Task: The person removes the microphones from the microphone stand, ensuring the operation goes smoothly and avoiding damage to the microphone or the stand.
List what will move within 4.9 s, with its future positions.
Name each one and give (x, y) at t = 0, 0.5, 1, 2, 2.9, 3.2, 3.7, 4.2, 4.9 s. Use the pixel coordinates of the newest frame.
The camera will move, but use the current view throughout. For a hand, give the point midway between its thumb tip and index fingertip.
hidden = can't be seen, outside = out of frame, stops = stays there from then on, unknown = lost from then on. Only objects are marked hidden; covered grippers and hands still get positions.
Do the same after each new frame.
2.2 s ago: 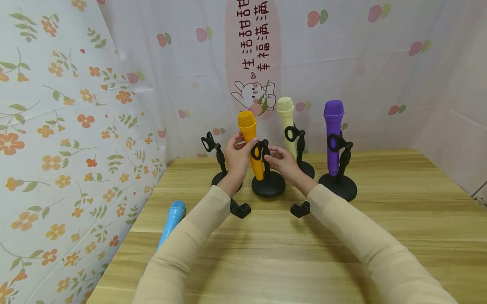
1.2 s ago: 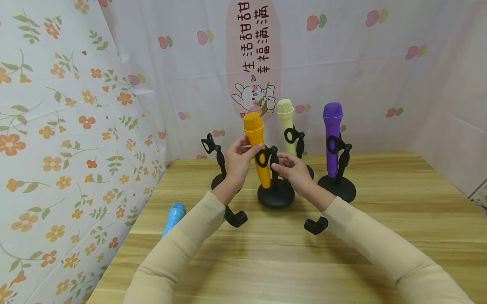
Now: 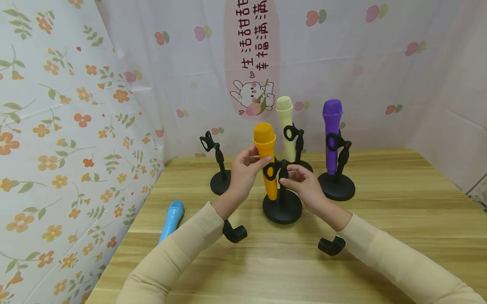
left hand: (271, 151) (273, 155) stops

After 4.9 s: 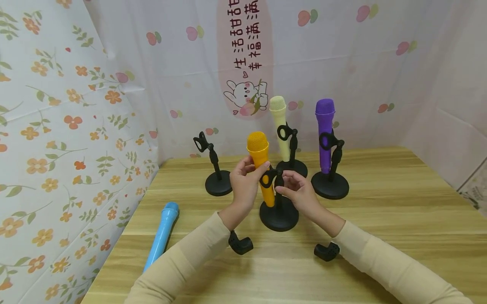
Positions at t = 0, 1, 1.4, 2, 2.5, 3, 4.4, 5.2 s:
orange microphone: (264, 171) (262, 165) (260, 163) (257, 158) (254, 156) (250, 156) (240, 159) (240, 166)
left hand: (267, 159) (262, 153) (261, 151) (257, 146) (253, 144) (248, 143) (238, 147) (236, 150)

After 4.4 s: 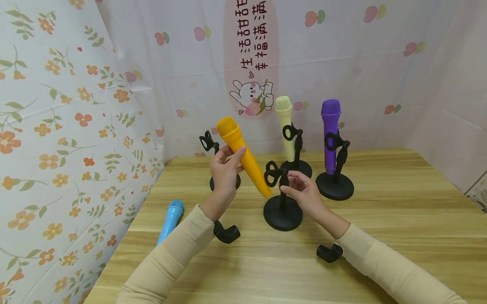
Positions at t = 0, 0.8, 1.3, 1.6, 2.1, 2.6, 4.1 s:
orange microphone: (246, 158) (246, 165) (245, 172) (244, 177) (242, 186) (240, 195) (222, 219)
black microphone stand: (283, 199) (283, 199) (283, 199) (283, 199) (283, 199) (283, 199) (273, 178)
left hand: (243, 146) (242, 149) (242, 155) (243, 158) (243, 167) (241, 176) (224, 197)
right hand: (286, 181) (287, 182) (286, 182) (286, 181) (287, 182) (286, 181) (276, 160)

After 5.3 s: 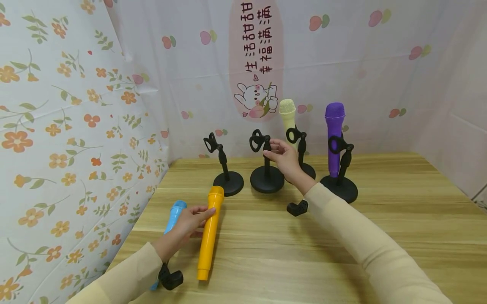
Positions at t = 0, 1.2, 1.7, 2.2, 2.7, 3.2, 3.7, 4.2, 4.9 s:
orange microphone: (210, 231) (204, 240) stops
black microphone stand: (267, 165) (261, 159) (259, 159) (259, 160) stops
left hand: (215, 210) (210, 220) stops
right hand: (268, 146) (261, 141) (260, 142) (260, 142) stops

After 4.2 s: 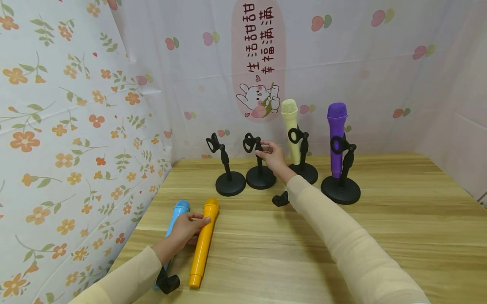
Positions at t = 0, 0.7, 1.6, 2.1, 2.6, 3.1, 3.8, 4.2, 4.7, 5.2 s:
left hand: (208, 219) (208, 218) (206, 211) (208, 202) (214, 193) (228, 187) (247, 175) (258, 164) (274, 149) (283, 139)
right hand: (260, 147) (260, 146) (267, 148) (272, 152) (278, 155) (288, 155) (304, 154) (307, 155) (310, 152) (312, 147)

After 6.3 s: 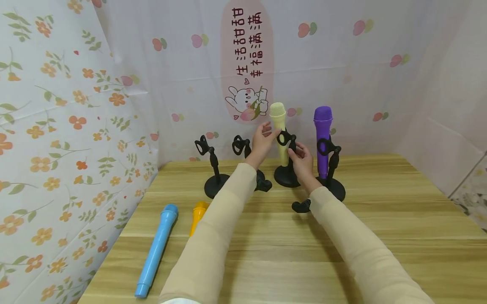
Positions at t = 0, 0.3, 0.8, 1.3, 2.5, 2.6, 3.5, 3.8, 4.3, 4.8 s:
cream microphone: (282, 135) (282, 135) (282, 135) (282, 135) (279, 135) (280, 136) (277, 139) (276, 141) (276, 143) (276, 147)
black microphone stand: (291, 160) (291, 160) (291, 160) (291, 160) (291, 161) (290, 162) (288, 167) (287, 169) (288, 172) (288, 178)
left hand: (278, 124) (278, 122) (281, 121) (282, 122) (280, 123) (280, 123) (277, 126) (276, 127) (276, 130) (276, 134)
right hand: (295, 145) (295, 143) (295, 143) (295, 144) (295, 144) (294, 145) (291, 149) (290, 151) (291, 154) (291, 159)

